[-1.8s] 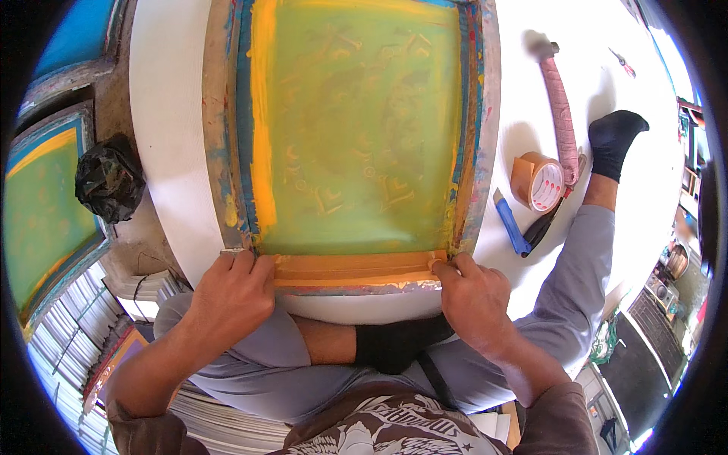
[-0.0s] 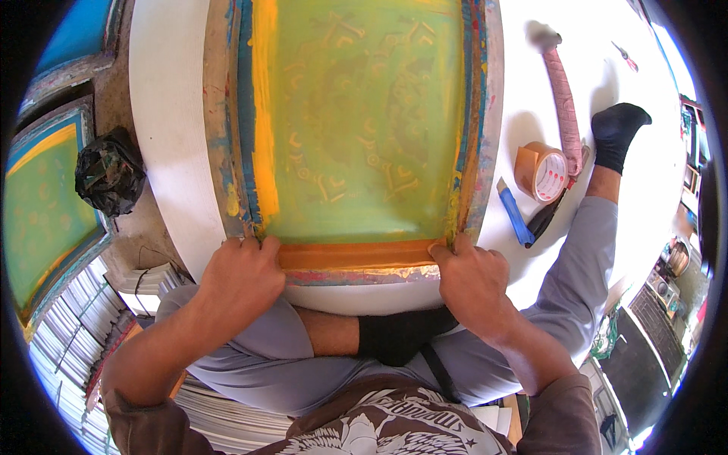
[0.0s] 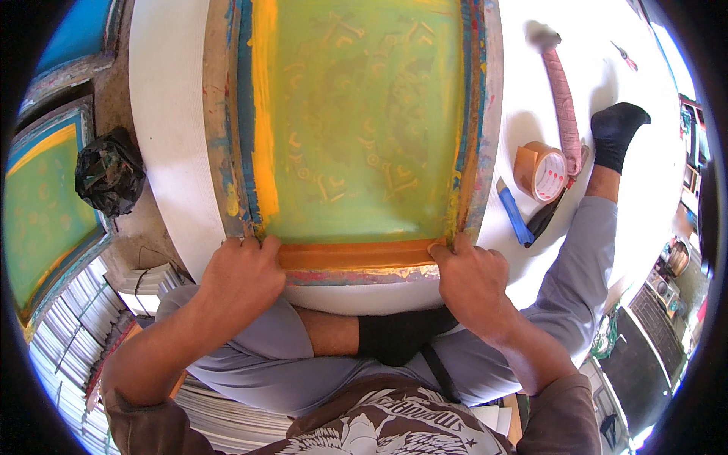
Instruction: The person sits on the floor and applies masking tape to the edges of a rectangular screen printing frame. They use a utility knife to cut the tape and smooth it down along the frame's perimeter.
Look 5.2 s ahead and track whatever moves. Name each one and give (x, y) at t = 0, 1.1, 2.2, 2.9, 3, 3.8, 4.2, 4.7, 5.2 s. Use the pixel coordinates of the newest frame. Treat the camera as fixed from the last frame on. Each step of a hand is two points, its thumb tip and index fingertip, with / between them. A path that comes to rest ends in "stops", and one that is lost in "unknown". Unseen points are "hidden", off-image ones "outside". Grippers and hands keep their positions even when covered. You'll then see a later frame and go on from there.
strip of brown tape: (356, 256) (359, 298) (367, 281) (357, 279) (357, 279) (371, 295) (364, 292) (361, 297) (343, 290)
left hand: (259, 279)/(256, 269) (268, 258)/(266, 235) (340, 264)/(333, 230) (300, 260)/(293, 231) (296, 259)/(289, 233) (300, 266)/(290, 241) (292, 259)/(280, 241) (289, 260)/(281, 239) (294, 262)/(285, 234)
right hand: (446, 269)/(446, 261) (462, 252)/(450, 233) (426, 259)/(418, 230) (430, 246)/(423, 226) (430, 247)/(424, 224) (456, 237)/(433, 199) (439, 222)/(425, 180) (424, 244)/(421, 202) (362, 264)/(366, 233)

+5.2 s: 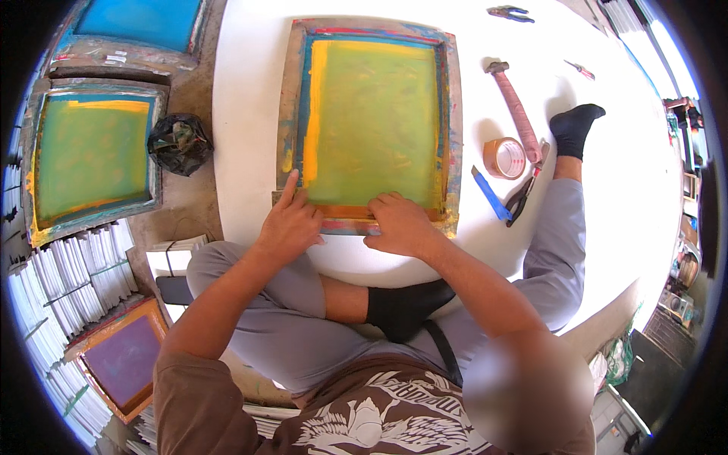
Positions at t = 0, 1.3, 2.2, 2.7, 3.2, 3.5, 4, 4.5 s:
left hand: (317, 237)/(314, 210) (285, 182)/(276, 186) (294, 194)/(275, 184) (293, 195)/(274, 183) (295, 194)/(274, 184) (296, 194)/(276, 186) (295, 194)/(276, 186) (319, 225)/(308, 191)
right hand: (372, 239)/(376, 216) (307, 240)/(310, 210) (315, 235)/(312, 189) (315, 235)/(308, 190) (311, 223)/(313, 172) (312, 226)/(315, 174) (348, 240)/(363, 195) (408, 249)/(416, 219)

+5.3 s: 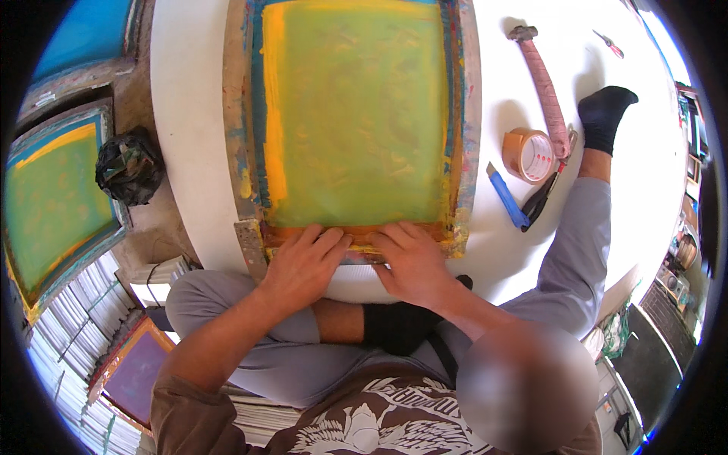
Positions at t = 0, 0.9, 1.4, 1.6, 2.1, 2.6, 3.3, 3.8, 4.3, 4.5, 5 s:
roll of brown tape: (529, 155) (529, 155) (529, 155) (529, 155) (529, 155) (529, 155) (529, 155) (529, 155) (518, 148) stops
left hand: (330, 262)/(341, 237) (330, 259)/(345, 236) (329, 259)/(334, 238) (325, 262)/(316, 239) (296, 265)/(284, 239) (300, 275)/(298, 242) (328, 271)/(328, 244) (436, 188)/(444, 161) (472, 133)/(496, 112) (468, 136)/(485, 117) (477, 140)/(477, 131)
right hand: (375, 266)/(373, 239) (406, 265)/(417, 236) (375, 267)/(388, 238) (391, 263)/(406, 237) (427, 260)/(431, 239) (422, 267)/(424, 243) (411, 266)/(414, 244) (503, 192)/(525, 173) (496, 182)/(516, 161) stops

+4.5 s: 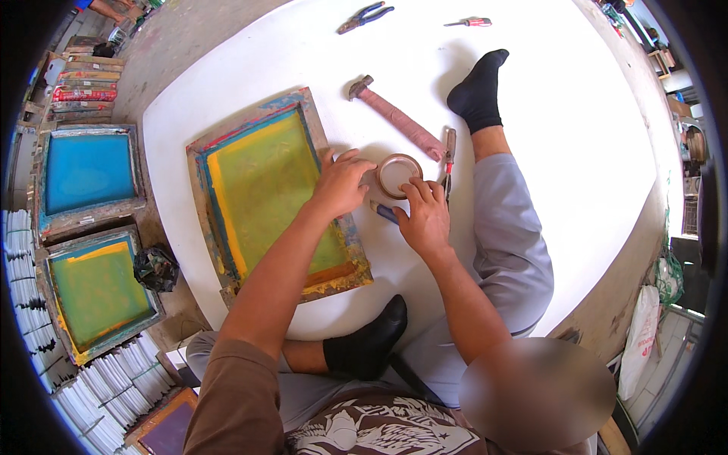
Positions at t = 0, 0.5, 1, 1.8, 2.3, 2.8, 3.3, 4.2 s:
roll of brown tape: (399, 176) (401, 176) (377, 225) (384, 281) (409, 280) (407, 277) (408, 277) (417, 269)
strip of brown tape: hidden hidden hidden (348, 267) (344, 276) (323, 291) (325, 294) (326, 286)
left hand: (363, 187)/(372, 166) (370, 187)/(368, 181) (358, 209)/(347, 210) (334, 262)/(328, 266) (296, 277)/(289, 282) (265, 301)/(263, 307) (266, 305)/(266, 309) (261, 298)/(260, 306)
right hand: (400, 211)/(404, 187) (399, 209)/(404, 189) (387, 229)/(391, 217) (378, 285)/(383, 260) (404, 283)/(405, 256) (408, 285)/(406, 254) (407, 290)/(405, 256) (418, 279)/(409, 250)

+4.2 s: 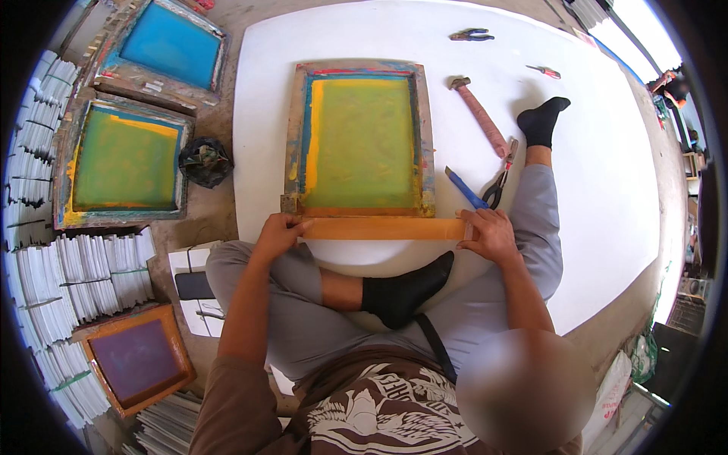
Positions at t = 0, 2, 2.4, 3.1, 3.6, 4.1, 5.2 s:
roll of brown tape: (472, 230) (456, 222) stops
blue utility knife: (466, 190) (461, 187) (457, 197) (436, 226) (435, 225) (435, 226) (430, 248)
strip of brown tape: (382, 229) (366, 218) stops
left hand: (311, 223)/(302, 232) (302, 216)/(294, 220) (304, 216)/(295, 220) stops
right hand: (462, 247)/(464, 218) (460, 198)/(470, 186) (460, 210)/(463, 192) (437, 244)/(439, 219) (433, 240)/(438, 221) (434, 245)/(439, 219) (431, 267)/(434, 243)

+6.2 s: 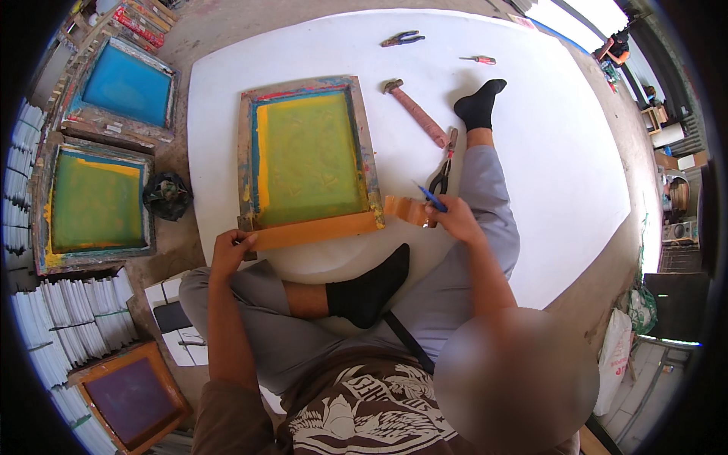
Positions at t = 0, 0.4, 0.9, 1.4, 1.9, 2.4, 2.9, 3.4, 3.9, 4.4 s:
roll of brown tape: (421, 214) (422, 148) (417, 151) stops
blue utility knife: (433, 200) (426, 157) (410, 178) (415, 182) stops
strip of brown tape: (314, 231) (311, 231) (312, 232) (310, 235) (308, 227) (313, 219) (312, 209) (308, 212) stops
left hand: (254, 236)/(251, 240) (249, 236)/(245, 240) (250, 241)/(244, 245) (252, 243)/(248, 240) (241, 236)/(238, 235) (243, 225)/(241, 221) (245, 215)/(243, 217) (242, 216)/(241, 217) stops
right hand: (427, 209)/(433, 211) (421, 164)/(427, 159) (409, 187)/(419, 173) (365, 223)/(361, 207) (378, 218)/(378, 211) (383, 208)/(384, 202) (386, 201)/(397, 196) (385, 209)/(380, 201) (383, 214)/(378, 205) (379, 216)/(377, 208)

